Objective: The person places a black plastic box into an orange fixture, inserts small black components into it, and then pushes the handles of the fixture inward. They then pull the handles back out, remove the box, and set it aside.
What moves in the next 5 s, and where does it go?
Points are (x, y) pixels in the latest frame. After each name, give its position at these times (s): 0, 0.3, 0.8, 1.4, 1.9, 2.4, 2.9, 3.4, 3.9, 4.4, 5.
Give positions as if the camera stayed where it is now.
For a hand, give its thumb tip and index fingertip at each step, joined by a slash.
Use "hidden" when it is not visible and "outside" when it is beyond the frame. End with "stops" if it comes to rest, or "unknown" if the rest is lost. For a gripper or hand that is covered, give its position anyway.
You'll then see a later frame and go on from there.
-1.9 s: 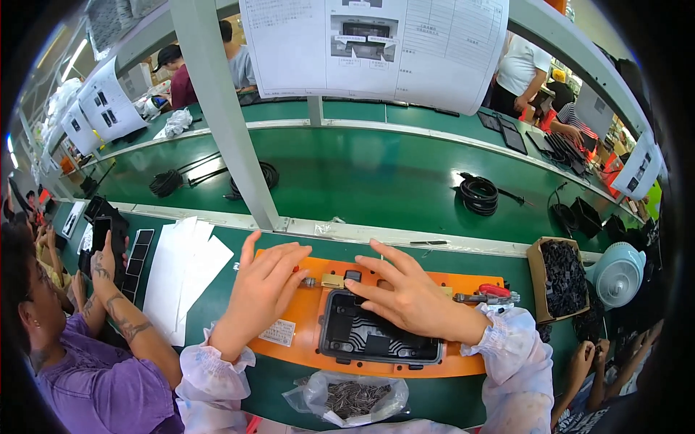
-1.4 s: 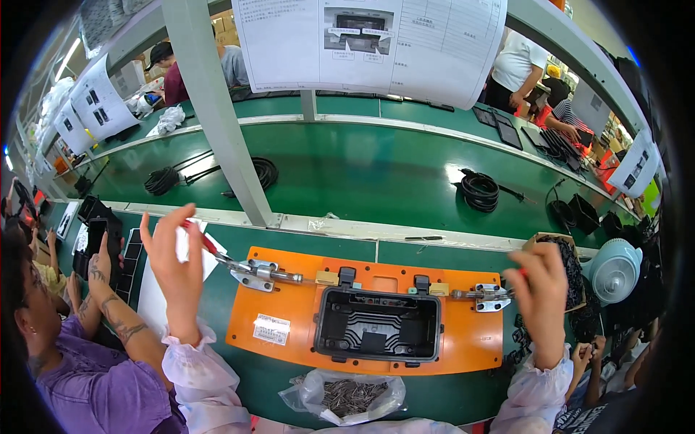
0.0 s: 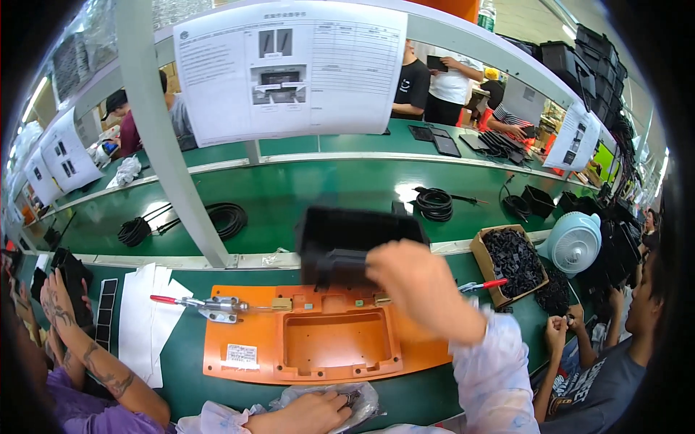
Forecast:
black plastic box: (358, 247) (366, 194) (367, 199) (431, 199) stops
left hand: (336, 419)/(341, 413) (334, 419)/(338, 413) (338, 419)/(341, 412) (279, 313)/(278, 305) (282, 310)/(284, 303) (363, 308)/(368, 300) (360, 312)/(364, 296) (352, 324)/(372, 299) (340, 432)/(355, 419) (339, 416)/(344, 408) (336, 415)/(338, 407)
right hand: (378, 275)/(376, 263) (369, 201)/(369, 194) (378, 210)/(379, 194) (481, 296)/(480, 288) (481, 300)/(479, 294) (488, 319)/(492, 316) (477, 319)/(483, 309) (470, 299)/(472, 296) (456, 338)/(461, 331) (463, 334)/(468, 330) (474, 331)/(476, 323)

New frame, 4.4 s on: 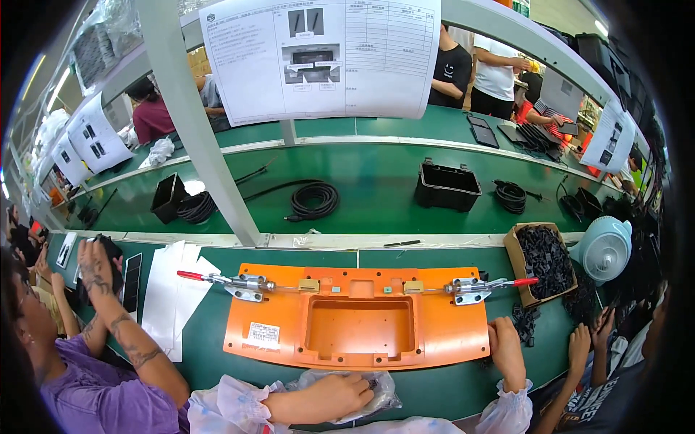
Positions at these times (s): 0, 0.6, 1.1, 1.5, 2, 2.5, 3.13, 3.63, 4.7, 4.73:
small black plastic latch: hidden (502, 327) (421, 272) (448, 279) (420, 286) (405, 286) (407, 287) (414, 288) (424, 293) (424, 293)
small black plastic latch: hidden (517, 331) (448, 274) (469, 280) (443, 287) (425, 288) (427, 290) (436, 292) (446, 289) (446, 289)
left hand: (354, 402)/(359, 395) (350, 402)/(354, 394) (347, 403)/(355, 395) (360, 401)/(363, 395) (358, 411)/(368, 403) (352, 427)/(376, 421) (353, 429)/(372, 420) (362, 428)/(376, 419) (373, 433)/(374, 425) (373, 433)/(375, 425)
right hand: (486, 331)/(492, 327) (497, 328)/(501, 320) (428, 274)/(422, 273) (446, 287)/(444, 269) (425, 291)/(419, 281) (404, 291)/(395, 280) (406, 292)/(399, 285) (412, 293)/(403, 285) (425, 293)/(416, 284) (425, 293)/(416, 285)

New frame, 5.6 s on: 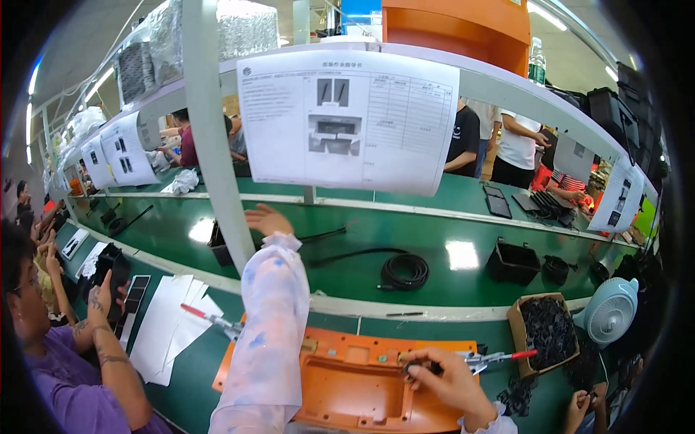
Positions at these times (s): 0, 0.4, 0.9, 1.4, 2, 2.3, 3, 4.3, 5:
black plastic box: (221, 243) (247, 231) (330, 204) (370, 352) (361, 376) (361, 383) (351, 385) (362, 385) (367, 385)
small black plastic latch: (413, 369) (415, 369) (422, 362) (481, 326) (444, 323) (358, 332) (333, 337) stops
small black plastic latch: (433, 368) (434, 372) (442, 361) (503, 327) (474, 320) (390, 323) (355, 331) (417, 345) (399, 343)
left hand: (268, 215)/(255, 205) (257, 223)/(247, 218) (305, 211)/(311, 195) (317, 394)/(340, 368) (314, 414)/(340, 390) (315, 416)/(340, 396) (323, 363)/(331, 343) (332, 363)/(333, 347) (372, 373)/(387, 353)
right hand: (410, 370)/(405, 358) (412, 372)/(407, 361) (420, 362)/(414, 353) (483, 326)/(478, 313) (444, 322)/(440, 309) (359, 331)/(360, 322) (329, 332)/(323, 320) (419, 345)/(417, 339) (397, 346)/(394, 335)

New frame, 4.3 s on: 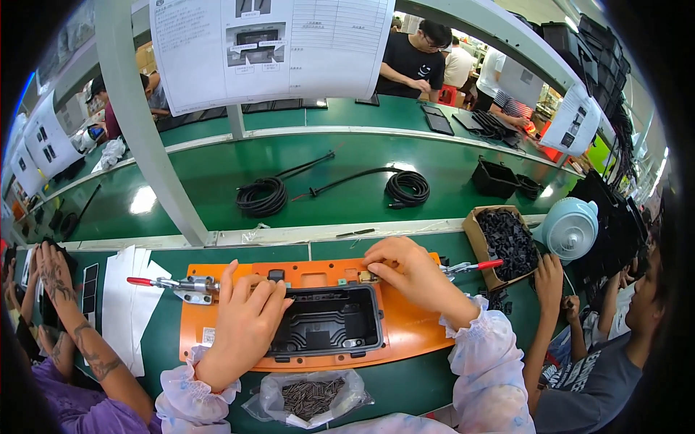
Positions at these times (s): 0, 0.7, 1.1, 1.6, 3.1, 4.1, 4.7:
red toggle clamp handle: (139, 281) (139, 281) (139, 281) (139, 281) (135, 261) (194, 275) (147, 279)
red toggle clamp handle: (490, 264) (490, 264) (492, 259) (495, 253) (426, 263) (426, 263) (483, 248)
small black plastic latch: (370, 267) (350, 268) (350, 272) (350, 273) hidden hidden (354, 271)
left hand: (285, 304)/(281, 286) (330, 306)/(340, 280) (347, 306)/(354, 284) (346, 307)/(352, 286) (105, 246)/(113, 226) (222, 278)/(226, 251) (131, 267)/(137, 260)
right hand: (373, 266)/(369, 260) (349, 271)/(343, 260) (457, 237)/(457, 223) (514, 232)/(507, 219) (300, 299)/(279, 285) (300, 300)/(280, 283) (495, 215)/(500, 199)

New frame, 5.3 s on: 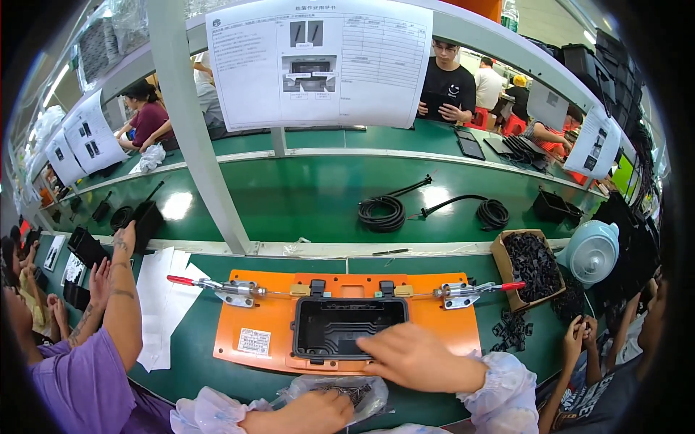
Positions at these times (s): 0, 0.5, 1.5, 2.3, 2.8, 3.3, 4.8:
black plastic box: (351, 328) (360, 308) (344, 205) (399, 204) stops
small black plastic latch: (317, 286) (328, 253) (322, 182) hidden hidden hidden hidden
pair of small black plastic latches: hidden hidden hidden hidden hidden (496, 335) (443, 289)
left hand: (335, 417)/(343, 409) (343, 412)/(346, 405) (317, 326)/(322, 318) (283, 306)/(292, 299) (372, 292)/(375, 291) (387, 296)/(388, 294) (355, 411)/(364, 400)
right hand: (378, 359)/(374, 343) (378, 346)/(385, 335) (363, 218)/(363, 202) (520, 292)/(522, 290) (472, 362)/(477, 352) (498, 337)/(498, 330) (438, 300)/(430, 280)

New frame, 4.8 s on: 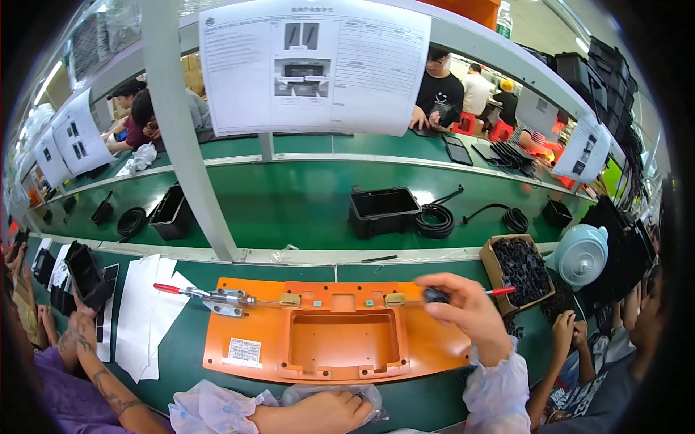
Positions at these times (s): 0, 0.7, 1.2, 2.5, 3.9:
black plastic box: (172, 213) (172, 213) (172, 213) (162, 223) (347, 328)
pair of small black plastic latches: (435, 295) (423, 297) (420, 302) (412, 296) (444, 266)
left hand: (349, 418)/(357, 406) (354, 426)/(355, 419) (354, 427)/(353, 420) (209, 191)/(195, 197) (326, 378)/(341, 352)
right hand: (430, 306)/(422, 286) (415, 305)/(411, 285) (409, 305)/(405, 294) (409, 297)/(392, 279) (444, 269)/(439, 253)

